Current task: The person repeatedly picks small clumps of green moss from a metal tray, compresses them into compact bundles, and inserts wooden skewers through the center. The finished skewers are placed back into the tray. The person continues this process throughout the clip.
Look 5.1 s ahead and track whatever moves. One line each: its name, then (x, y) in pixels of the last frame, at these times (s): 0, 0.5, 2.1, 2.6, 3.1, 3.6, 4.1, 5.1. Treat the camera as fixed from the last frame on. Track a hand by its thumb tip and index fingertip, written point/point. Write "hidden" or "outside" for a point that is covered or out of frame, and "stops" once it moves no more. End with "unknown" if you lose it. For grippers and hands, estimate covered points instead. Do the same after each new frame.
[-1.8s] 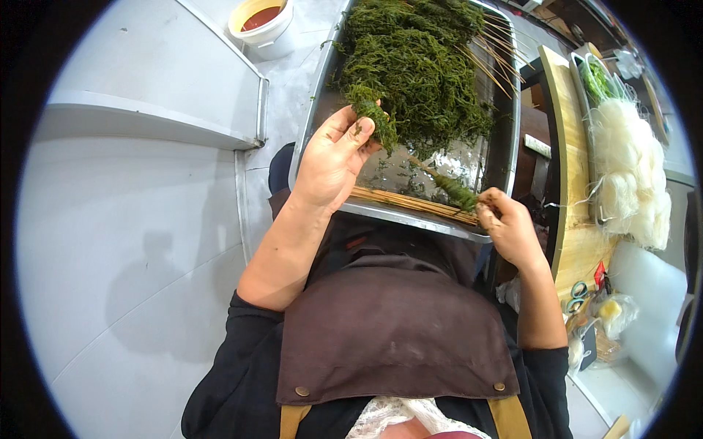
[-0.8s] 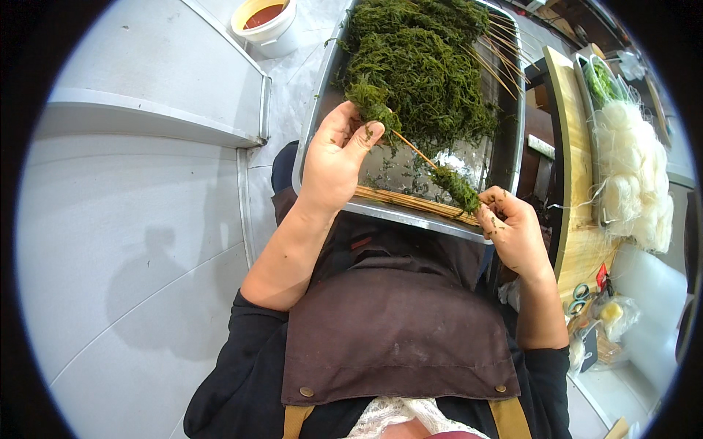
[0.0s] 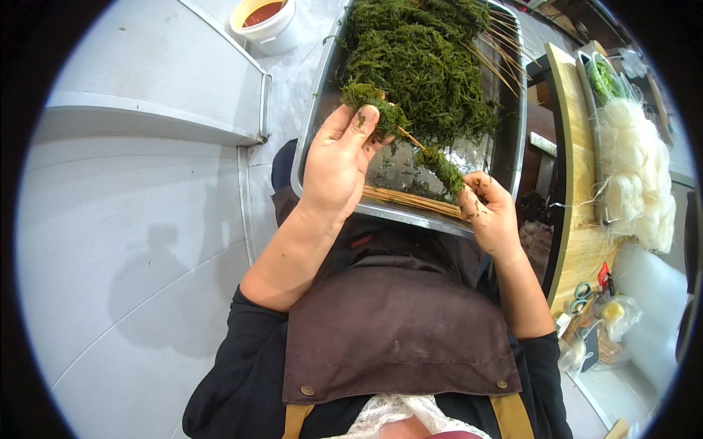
wooden skewer with moss: (423, 148) (408, 132) hidden hidden hidden hidden hidden hidden
green moss clump: hidden hidden (519, 22) (542, 35) (563, 50) (486, 103) (504, 72) (419, 18)
left hand: (364, 113)/(372, 101) (371, 86)/(387, 86) (362, 124)/(374, 123) (392, 156)/(388, 142) (451, 159)/(454, 139) (453, 107)/(461, 95) (503, 75)/(512, 34) outside
right hand: (458, 188)/(456, 189) (425, 159)/(424, 150) (561, 7)/outside unknown

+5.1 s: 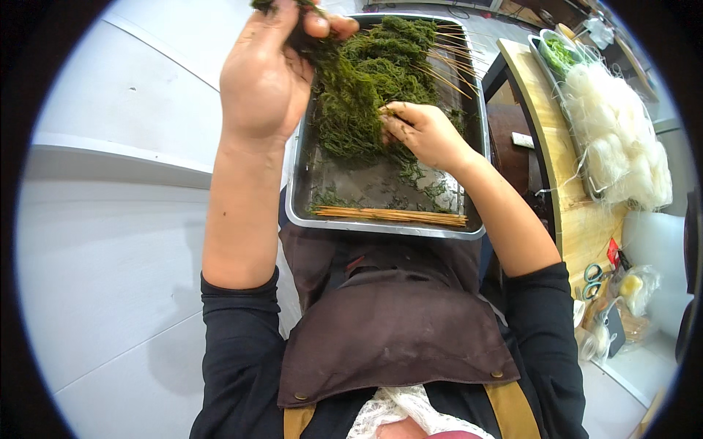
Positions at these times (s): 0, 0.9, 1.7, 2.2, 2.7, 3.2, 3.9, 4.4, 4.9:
green moss clump: (327, 64) (364, 75) (409, 148) (400, 156) (397, 152) (381, 148) (345, 84) (395, 91) (400, 140)
left hand: (270, 2)/(303, 6) (328, 38)/(361, 42) (393, 169)/(399, 137) (390, 165)/(395, 153) (377, 159)/(380, 152) (351, 144)/(351, 136) (300, 68)/(301, 56) (362, 85)/(364, 75) (373, 143)/(376, 133)
right hand: (382, 124)/(381, 117) (396, 131)/(407, 90) (395, 156)/(390, 167) (401, 159)/(405, 153) (406, 159)/(404, 148) (409, 164)/(407, 158) (434, 203)/(442, 199) (382, 139)/(373, 120) (397, 165)/(394, 160)

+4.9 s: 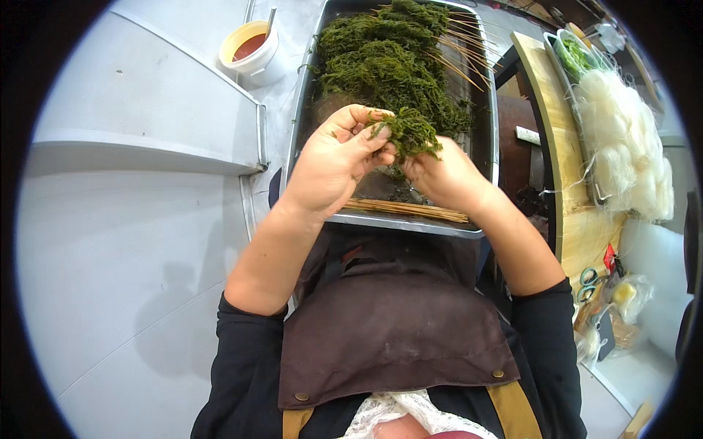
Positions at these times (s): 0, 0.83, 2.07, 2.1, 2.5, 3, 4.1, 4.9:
green moss clump: (410, 132) (401, 162) (401, 153) (400, 152) (412, 153) (417, 181) (394, 160) (397, 144)
left hand: (380, 133)/(384, 123) (386, 173)/(387, 163) (382, 160)/(379, 155) (382, 160)/(378, 154) (385, 157)/(383, 157) (388, 170)/(387, 169) (381, 160)/(380, 155) (377, 155)/(378, 152)
right hand: (403, 157)/(400, 151) (417, 170)/(418, 160) (401, 182)/(407, 178) (402, 180)/(408, 175) (402, 172)/(398, 168) (404, 170)/(392, 162) (407, 171)/(409, 163) (399, 169)/(401, 166)

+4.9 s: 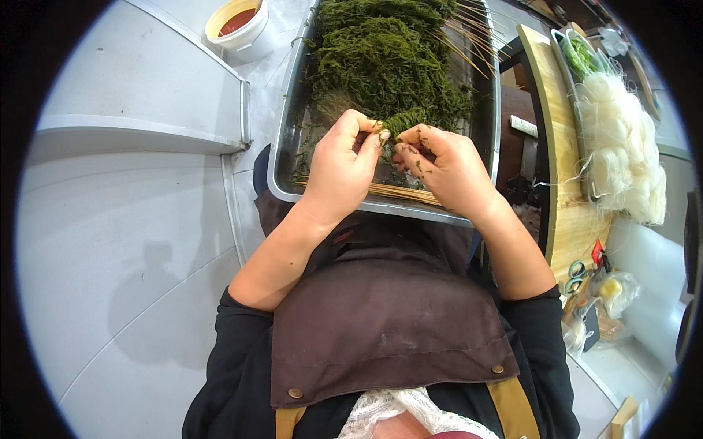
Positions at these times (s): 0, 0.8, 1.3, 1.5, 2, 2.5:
green moss clump: (400, 125) (418, 135) (412, 129) (395, 133) (348, 116) (317, 97)
left hand: (377, 135)/(378, 132) (404, 154)/(393, 146) (401, 144)/(400, 131) (379, 138)/(387, 124) (336, 127)/(342, 112) (314, 106)/(318, 91)
right hand: (400, 152)/(402, 148) (419, 141)/(421, 116) (413, 141)/(414, 120) (416, 147)/(419, 134) (408, 194)/(408, 185) (418, 173)/(412, 170)

